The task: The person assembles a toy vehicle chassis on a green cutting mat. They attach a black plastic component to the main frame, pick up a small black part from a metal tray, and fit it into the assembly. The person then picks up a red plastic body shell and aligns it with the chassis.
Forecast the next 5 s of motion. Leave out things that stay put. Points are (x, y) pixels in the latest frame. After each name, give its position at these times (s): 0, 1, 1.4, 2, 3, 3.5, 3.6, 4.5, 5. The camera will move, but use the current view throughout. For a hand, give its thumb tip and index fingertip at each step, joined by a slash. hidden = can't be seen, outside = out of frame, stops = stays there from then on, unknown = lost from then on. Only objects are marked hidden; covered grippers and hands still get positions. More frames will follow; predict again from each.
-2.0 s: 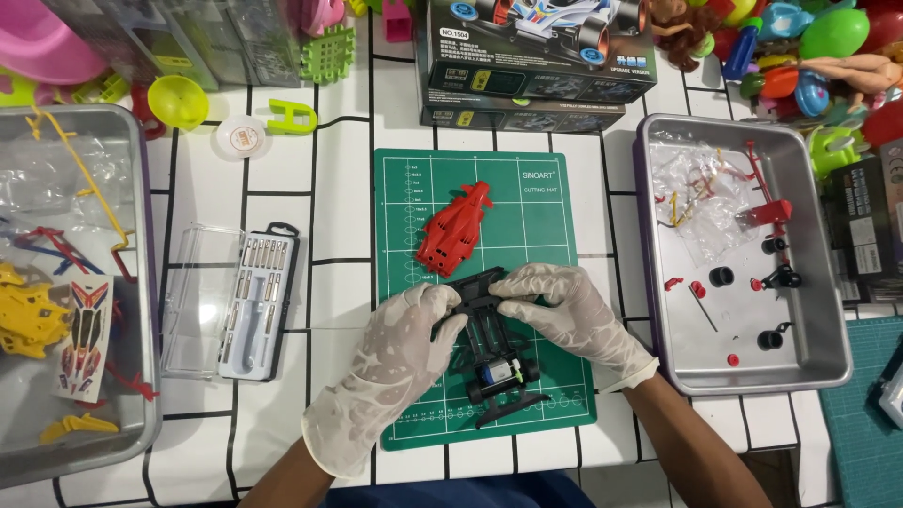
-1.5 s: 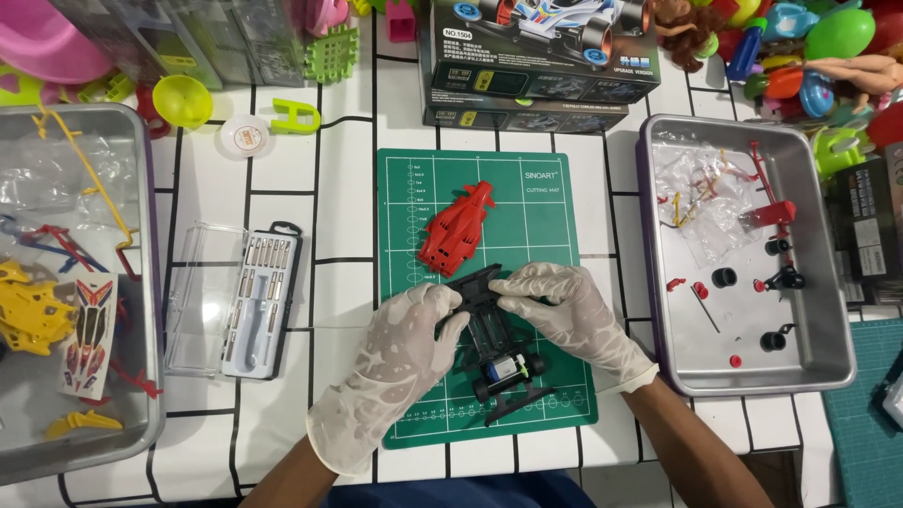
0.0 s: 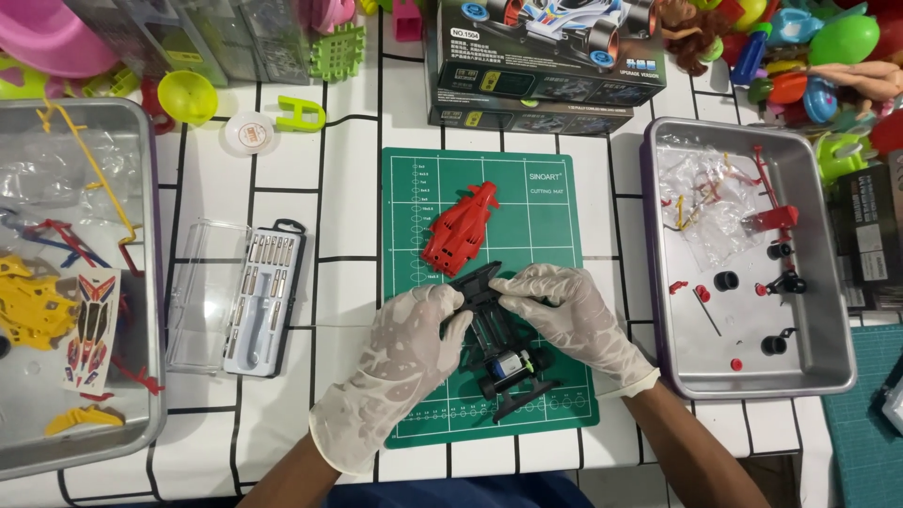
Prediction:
small black plastic cover piece: (481, 298) (481, 301) (481, 301) (490, 295) (509, 291) (506, 326) (503, 321) (512, 323) (519, 292)
left hand: (467, 318)/(461, 304) (470, 319)/(455, 301) (467, 312)/(456, 299) (471, 316)/(451, 271) (472, 290)/(447, 247) (475, 290)/(457, 251) (476, 292)/(458, 254) (484, 289)/(475, 259) (480, 294)/(476, 266)
right hand: (500, 304)/(495, 284) (498, 305)/(498, 294) (497, 318)/(494, 287) (511, 303)/(511, 294) (522, 302)/(524, 290) (515, 323)/(517, 305) (510, 321)/(511, 303) (524, 323)/(531, 309) (535, 301)/(545, 290)

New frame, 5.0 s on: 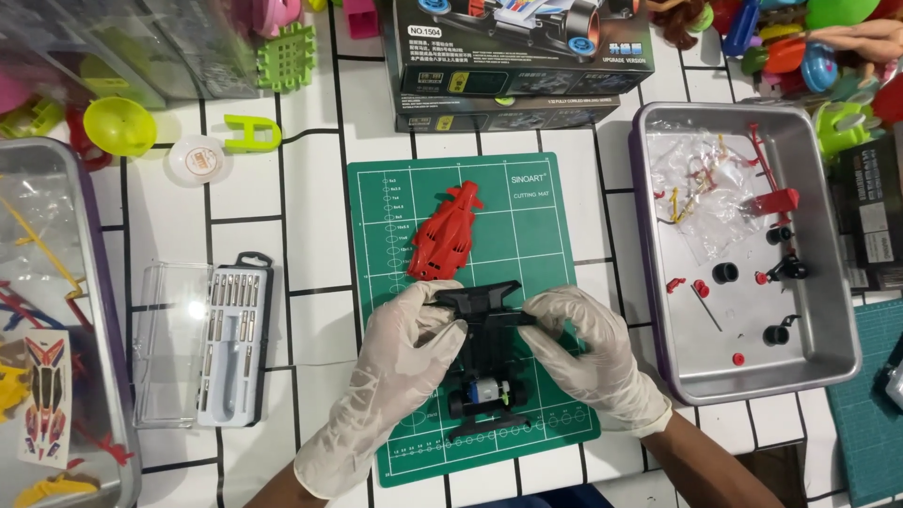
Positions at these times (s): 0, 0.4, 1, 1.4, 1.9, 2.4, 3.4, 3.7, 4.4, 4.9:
small black plastic cover piece: (505, 319) (493, 324) (486, 330) (487, 329) (487, 329) (486, 329) stops
left hand: (464, 324)/(458, 289) (468, 337)/(471, 291) (458, 336)/(473, 289) (458, 335)/(473, 290) (473, 338)/(473, 298) (474, 336)/(470, 309) (475, 335)/(468, 306) (469, 335)/(465, 305) (478, 339)/(466, 312) (478, 338)/(464, 318)
right hand: (522, 327)/(532, 316) (513, 335)/(526, 326) (503, 341)/(511, 330) (505, 337)/(517, 336) (503, 340)/(508, 328) (501, 343)/(506, 330) (507, 332)/(507, 326) (505, 341)/(504, 330) (503, 342)/(508, 332) (503, 338)/(510, 356)

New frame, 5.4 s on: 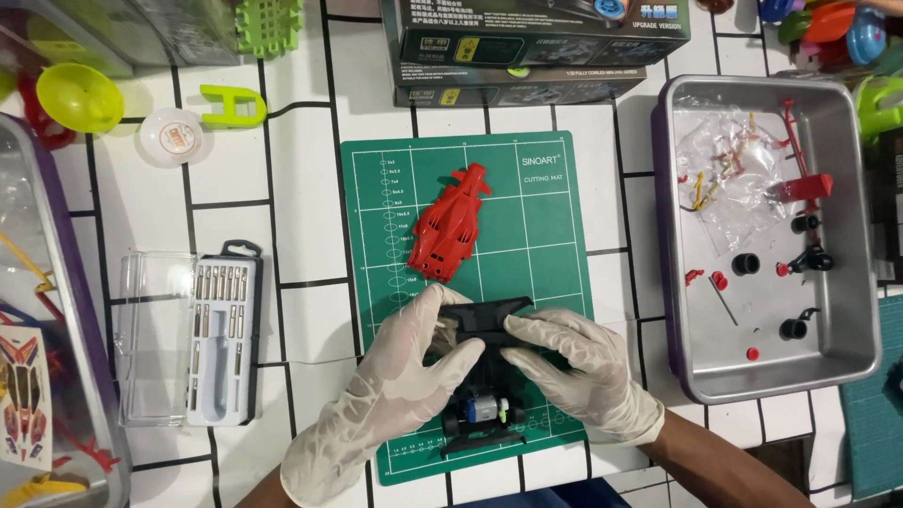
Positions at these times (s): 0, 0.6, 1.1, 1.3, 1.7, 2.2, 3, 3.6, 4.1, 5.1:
left hand: (482, 342)/(471, 325) (479, 338)/(481, 315) (483, 340)/(477, 317) (492, 352)/(484, 308) (491, 348)/(485, 312) (487, 343)/(484, 313) (479, 332)/(482, 324) (473, 342)/(493, 316) (474, 340)/(470, 345) (485, 342)/(492, 325)
right hand: (502, 351)/(516, 320) (503, 348)/(513, 328) (501, 346)/(507, 332) (507, 346)/(510, 326) (506, 342)/(508, 325) (505, 350)/(516, 334) (511, 348)/(514, 328) (516, 349)/(519, 327) (520, 341)/(526, 336) (518, 344)/(521, 341)

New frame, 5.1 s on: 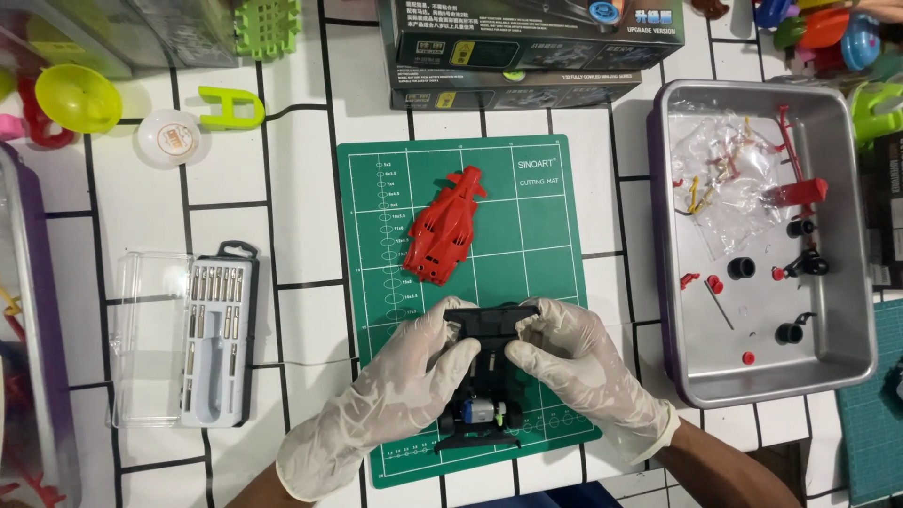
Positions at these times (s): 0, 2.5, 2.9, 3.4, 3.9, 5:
black toy car chassis with motor: (484, 375) (490, 382) (493, 383) (493, 384) (505, 395) (504, 400)
small black plastic cover piece: (490, 330) (492, 335) (492, 345) (492, 351) (509, 377) (506, 395)
left hand: (479, 342)/(486, 326) (473, 338)/(465, 351) (482, 360)/(481, 343) (478, 368)/(477, 318) (482, 389)/(485, 344) (485, 408)/(506, 358)
right hand: (511, 344)/(515, 342) (507, 353)/(513, 326) (507, 353)/(522, 327) (512, 360)/(515, 335) (527, 385)/(536, 378) (526, 402)/(535, 387)

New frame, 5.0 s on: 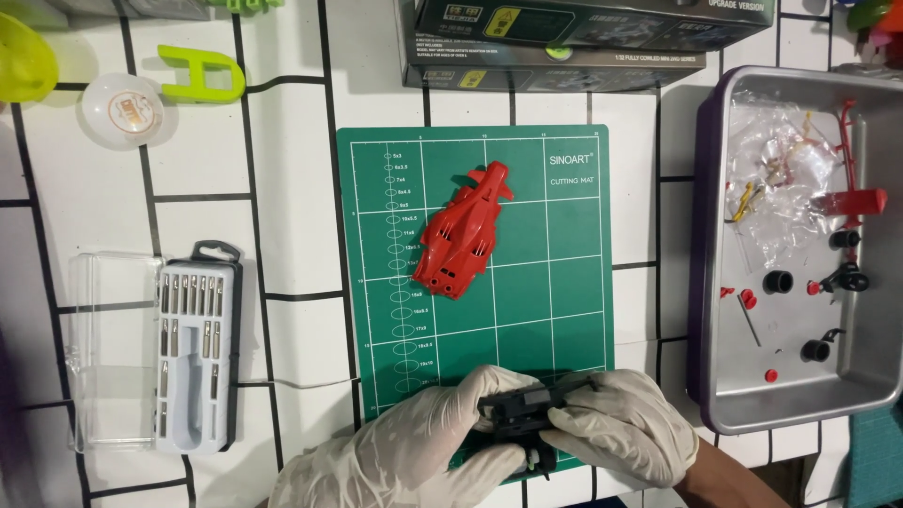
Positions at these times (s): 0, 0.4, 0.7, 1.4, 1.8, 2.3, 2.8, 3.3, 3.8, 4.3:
black toy car chassis with motor: (519, 428) (527, 432) (531, 437) (517, 417) (514, 417) (511, 415) (509, 413) (507, 434) (506, 441) (521, 460)
small black plastic cover piece: (522, 422) (528, 428) (535, 435) (519, 377) (515, 368) (510, 363) (509, 363) (509, 377) (507, 389) (519, 401)
left hand: (498, 436)/(522, 380) (518, 458)/(530, 426) (512, 449)/(527, 409) (501, 392)/(507, 368) (498, 385)/(505, 351) (494, 375)/(479, 378) (499, 377)/(496, 346) (504, 392)/(464, 323) (502, 407)/(458, 339) (511, 413)/(454, 343)
right hand: (542, 430)/(554, 416) (545, 441)/(568, 436) (542, 440)/(565, 442) (546, 391)/(563, 397) (538, 376)/(559, 385) (543, 369)/(553, 383) (539, 364)/(545, 371) (543, 380)/(550, 397) (533, 399)/(553, 412) (569, 399)/(563, 413)

